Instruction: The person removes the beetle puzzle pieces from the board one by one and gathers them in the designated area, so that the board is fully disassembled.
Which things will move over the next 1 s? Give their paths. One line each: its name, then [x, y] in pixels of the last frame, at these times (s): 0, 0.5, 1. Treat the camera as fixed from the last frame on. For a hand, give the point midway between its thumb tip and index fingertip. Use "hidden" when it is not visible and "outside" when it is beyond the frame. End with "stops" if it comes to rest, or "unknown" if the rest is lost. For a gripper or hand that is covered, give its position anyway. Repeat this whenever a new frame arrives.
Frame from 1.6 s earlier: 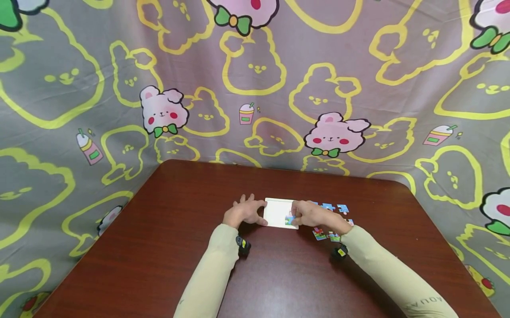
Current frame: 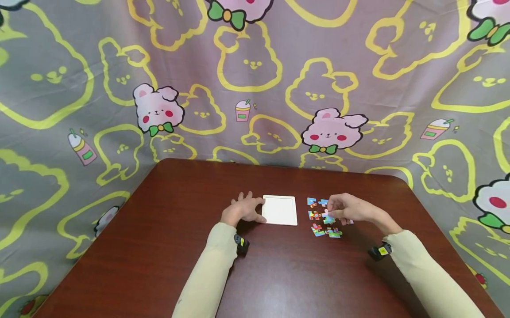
blue and green jigsaw piece: [328, 217] [350, 232] [351, 234]
right hand: [330, 216] [350, 227] [350, 231]

